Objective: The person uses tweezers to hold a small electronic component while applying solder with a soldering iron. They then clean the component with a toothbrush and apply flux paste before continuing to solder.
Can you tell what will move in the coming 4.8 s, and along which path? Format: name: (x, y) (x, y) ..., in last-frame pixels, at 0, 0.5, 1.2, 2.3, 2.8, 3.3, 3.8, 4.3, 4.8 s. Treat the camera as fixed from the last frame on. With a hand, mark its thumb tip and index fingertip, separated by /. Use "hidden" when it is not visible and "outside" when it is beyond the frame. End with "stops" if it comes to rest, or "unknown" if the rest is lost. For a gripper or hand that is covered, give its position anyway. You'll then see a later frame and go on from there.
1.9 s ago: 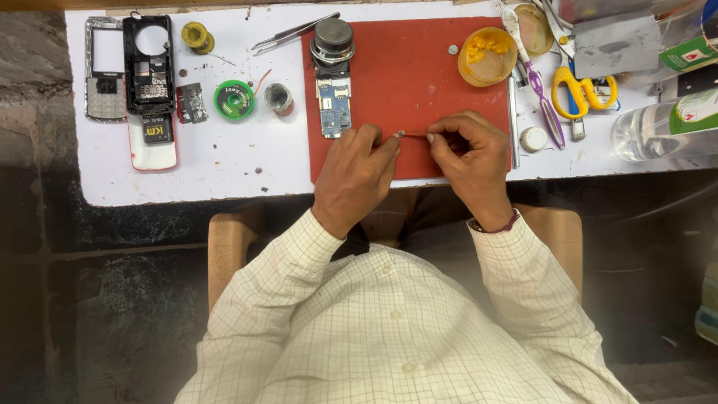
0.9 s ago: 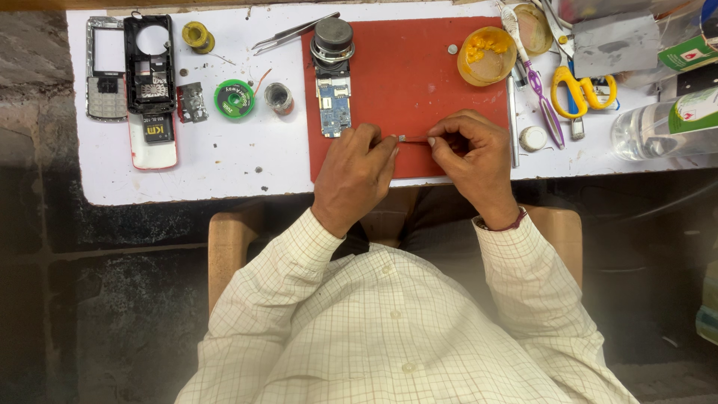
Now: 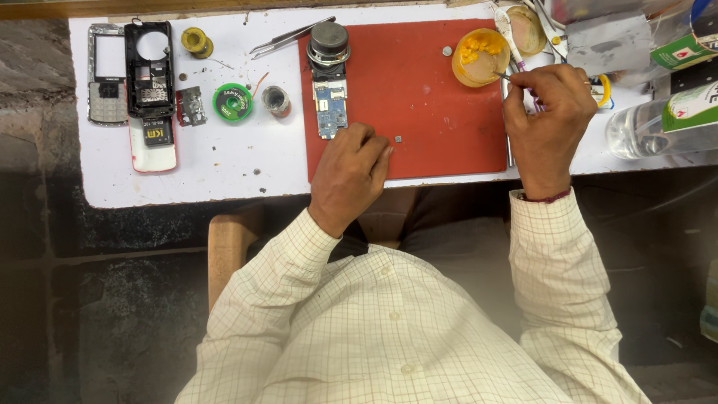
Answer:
metal tweezers: (293, 36) (293, 36) (293, 36) (293, 36) (293, 36) (293, 36) (293, 36) (293, 36) (256, 51)
small scalpel blade: (503, 76) (513, 77) (492, 99) stops
left hand: (390, 149)/(384, 147) (389, 149)/(386, 146) (389, 148)/(385, 145) (365, 160)/(364, 151) (354, 183)/(343, 186) (362, 229)/(356, 226) (318, 183)/(308, 186) (318, 184)/(305, 188) (355, 226)/(351, 217)
right hand: (522, 89)/(516, 86) (529, 86)/(529, 81) (504, 105)/(505, 103) (635, 155)/(643, 151) (524, 120)/(533, 111) (574, 123)/(580, 116) (550, 89)/(593, 59) (538, 51)/(565, 33) (279, 36)/(282, 40)

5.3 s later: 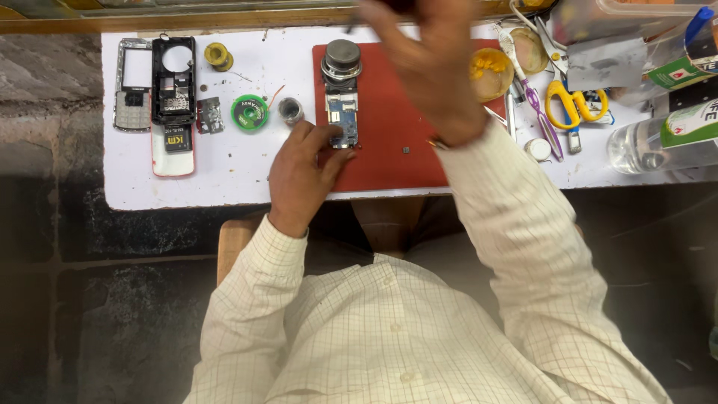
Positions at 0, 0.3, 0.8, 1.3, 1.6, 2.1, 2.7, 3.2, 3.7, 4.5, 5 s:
metal tweezers: (365, 16) (517, 108) (459, 165) (400, 194) (365, 170) (372, 152) stops
left hand: (353, 152)/(337, 135) (354, 148)/(341, 127) (397, 188)/(387, 142) (388, 196)/(386, 180) (370, 175)/(367, 164) (368, 154)/(365, 145) stops
right hand: (373, 16)/(373, 15) (515, 107)/(537, 98) (474, 165)/(482, 151) (419, 201)/(425, 187) (429, 188)/(439, 173) (424, 160)/(431, 124) (418, 157)/(426, 119) (421, 159)/(430, 122) (421, 158)/(428, 125) stops

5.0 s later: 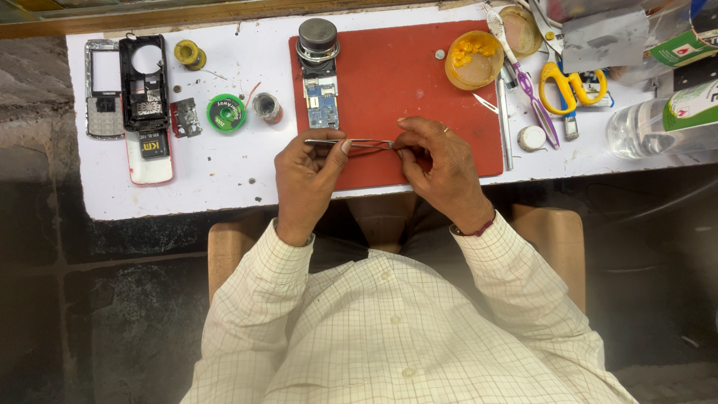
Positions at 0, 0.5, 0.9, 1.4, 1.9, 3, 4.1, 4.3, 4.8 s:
right hand: (404, 149)/(404, 119) (405, 150)/(401, 122) (404, 150)/(401, 121) (462, 140)/(488, 114) unknown

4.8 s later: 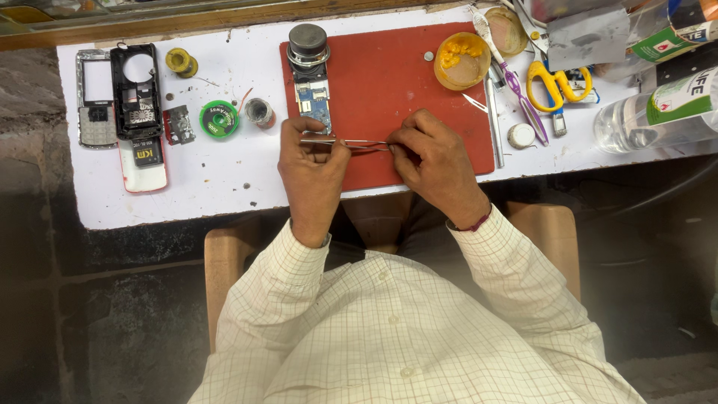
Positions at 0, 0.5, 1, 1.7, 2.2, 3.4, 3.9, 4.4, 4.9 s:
left hand: (341, 140)/(327, 133) (338, 137)/(324, 142) (343, 140)/(329, 144) (344, 138)/(332, 141) (345, 139)/(336, 141) (349, 142)/(331, 127) (347, 147)/(344, 136) stops

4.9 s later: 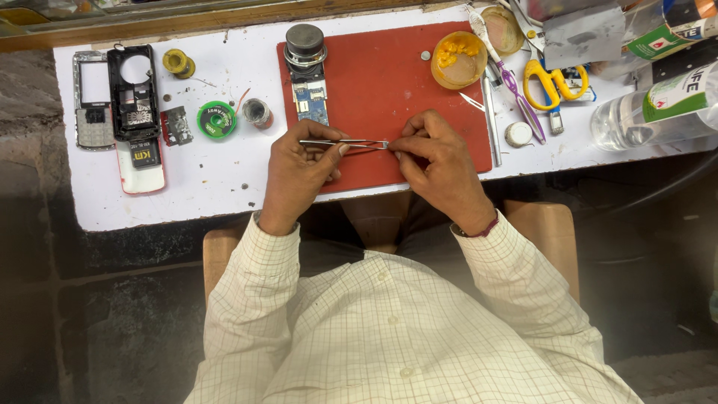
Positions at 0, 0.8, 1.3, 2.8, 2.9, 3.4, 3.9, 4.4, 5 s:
dark gray soldering iron: hidden hidden hidden hidden outside outside (653, 143) (474, 163) (526, 90)
right hand: (400, 154)/(393, 147) (408, 151)/(399, 138) outside outside outside outside unknown

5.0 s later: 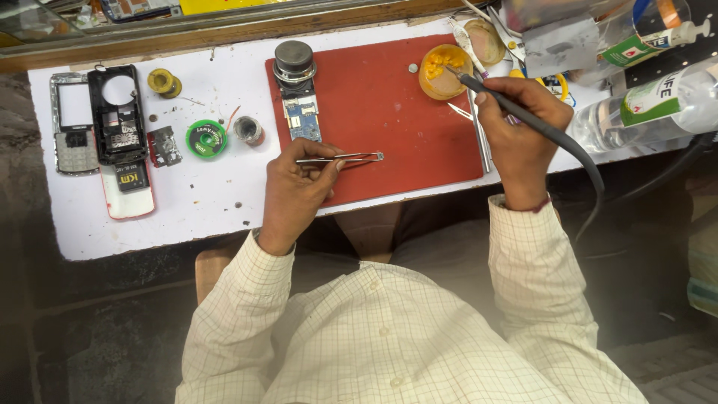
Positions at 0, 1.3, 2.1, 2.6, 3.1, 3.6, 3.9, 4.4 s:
dark gray soldering iron: (510, 105) (335, 82) (264, 57) (266, 57) (362, 64) (484, 163) (471, 169) (499, 159)
right hand: (482, 92)/(489, 84) (301, 106)/(292, 88) (239, 90)/(232, 74) (242, 89)/(234, 75) (368, 51)/(363, 56) (463, 159)/(467, 148) (444, 155)/(447, 144) (505, 154)/(501, 151)

